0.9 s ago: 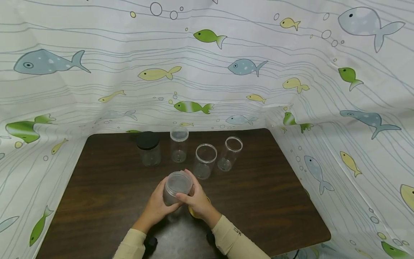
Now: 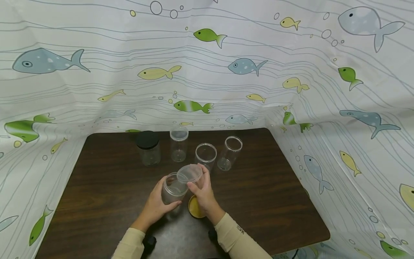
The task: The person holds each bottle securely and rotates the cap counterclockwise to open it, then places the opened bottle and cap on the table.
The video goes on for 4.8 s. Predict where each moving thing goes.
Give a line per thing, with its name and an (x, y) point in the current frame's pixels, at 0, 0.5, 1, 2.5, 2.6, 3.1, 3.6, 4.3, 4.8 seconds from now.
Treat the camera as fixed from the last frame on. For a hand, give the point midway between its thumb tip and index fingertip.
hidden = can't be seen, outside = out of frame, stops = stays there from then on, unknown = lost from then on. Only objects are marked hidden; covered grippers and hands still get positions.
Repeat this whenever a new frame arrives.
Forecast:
short clear plastic jar: (173, 190) (172, 189) (168, 186) (162, 185) (162, 185) (162, 185) (157, 183) (148, 184) (147, 184)
clear plastic lid: (190, 173) (198, 173) (204, 174) (213, 184) stops
left hand: (171, 190) (168, 190) (165, 187) (159, 186) (159, 186) (158, 187) (153, 186) (142, 186) (141, 185)
right hand: (189, 174) (197, 171) (201, 175) (209, 184) stops

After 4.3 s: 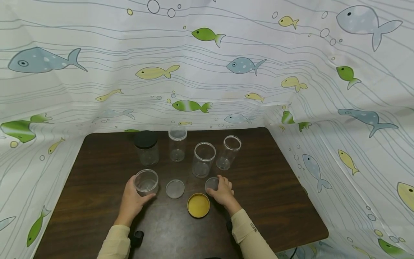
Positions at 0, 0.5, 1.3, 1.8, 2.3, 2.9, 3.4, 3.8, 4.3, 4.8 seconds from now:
large clear plastic jar: (148, 153) (148, 153) (148, 153) (148, 153) (148, 153) (148, 153) (147, 152) (140, 152) (124, 161) (115, 166)
black lid with white liner: (146, 140) (146, 140) (146, 140) (146, 140) (146, 140) (146, 140) (146, 139) (137, 137) (119, 144) (112, 146)
left hand: (140, 186) (140, 185) (128, 174) (118, 158) (129, 154) (137, 152) (138, 151) (130, 151) (115, 158) (105, 163)

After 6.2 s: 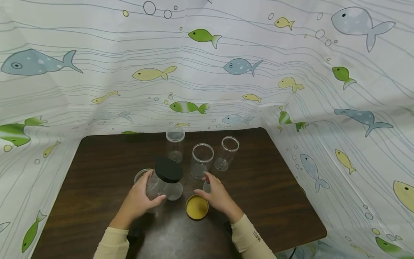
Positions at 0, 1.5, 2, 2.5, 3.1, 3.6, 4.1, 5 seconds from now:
large clear plastic jar: (160, 186) (177, 196) (178, 194) (177, 197) (176, 197) (176, 198) (176, 209) (175, 198)
black lid with white liner: (168, 170) (186, 180) (188, 179) (187, 181) (184, 181) (184, 181) (186, 186) (182, 180)
left hand: (155, 184) (175, 195) (175, 194) (176, 196) (175, 196) (174, 195) (174, 200) (173, 196)
right hand: (196, 182) (184, 180) (184, 177) (182, 180) (186, 180) (181, 181) (184, 186) (189, 182)

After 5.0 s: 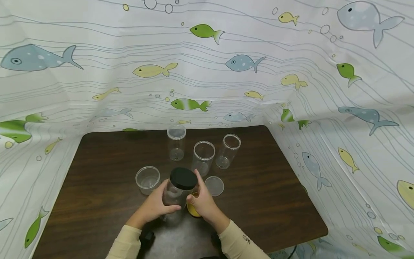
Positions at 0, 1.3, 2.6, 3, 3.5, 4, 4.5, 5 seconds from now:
large clear plastic jar: (176, 196) (178, 204) (178, 209) (176, 195) (178, 197) (180, 212) (177, 195) (179, 194)
black lid with white liner: (184, 178) (187, 182) (188, 186) (184, 178) (188, 181) (190, 189) (186, 179) (189, 180)
left hand: (174, 194) (175, 196) (177, 200) (174, 193) (177, 195) (179, 204) (175, 194) (176, 194)

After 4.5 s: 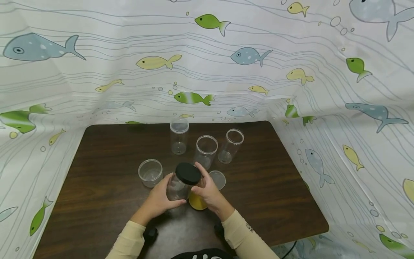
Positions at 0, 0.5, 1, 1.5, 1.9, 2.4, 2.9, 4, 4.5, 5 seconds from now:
large clear plastic jar: (179, 189) (181, 188) (181, 197) (180, 189) (182, 191) (183, 202) (180, 195) (178, 197) (178, 196) (178, 194)
black lid with white liner: (188, 173) (192, 175) (191, 179) (189, 173) (192, 177) (193, 183) (191, 180) (189, 182) (192, 179) (199, 173)
left hand: (177, 188) (178, 188) (180, 193) (178, 187) (179, 190) (181, 196) (178, 192) (177, 196) (176, 196) (174, 194)

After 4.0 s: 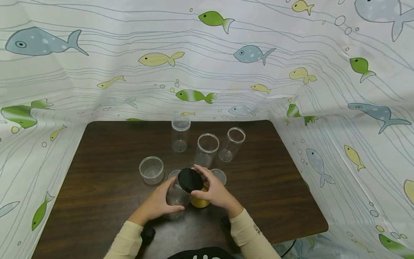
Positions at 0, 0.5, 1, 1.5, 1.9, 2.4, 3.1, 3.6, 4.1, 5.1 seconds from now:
large clear plastic jar: (179, 195) (180, 194) (179, 191) (178, 188) (175, 188) stops
black lid with white liner: (191, 180) (193, 177) (200, 171) (206, 170) (210, 169) (215, 168) (222, 170) (226, 170) (231, 172) (234, 175)
left hand: (178, 194) (177, 193) (175, 192) (173, 191) (171, 190) stops
right hand: (188, 179) (192, 177) (200, 171) (203, 168) (208, 171) (213, 169) (220, 171) (224, 171) (229, 173) (231, 175)

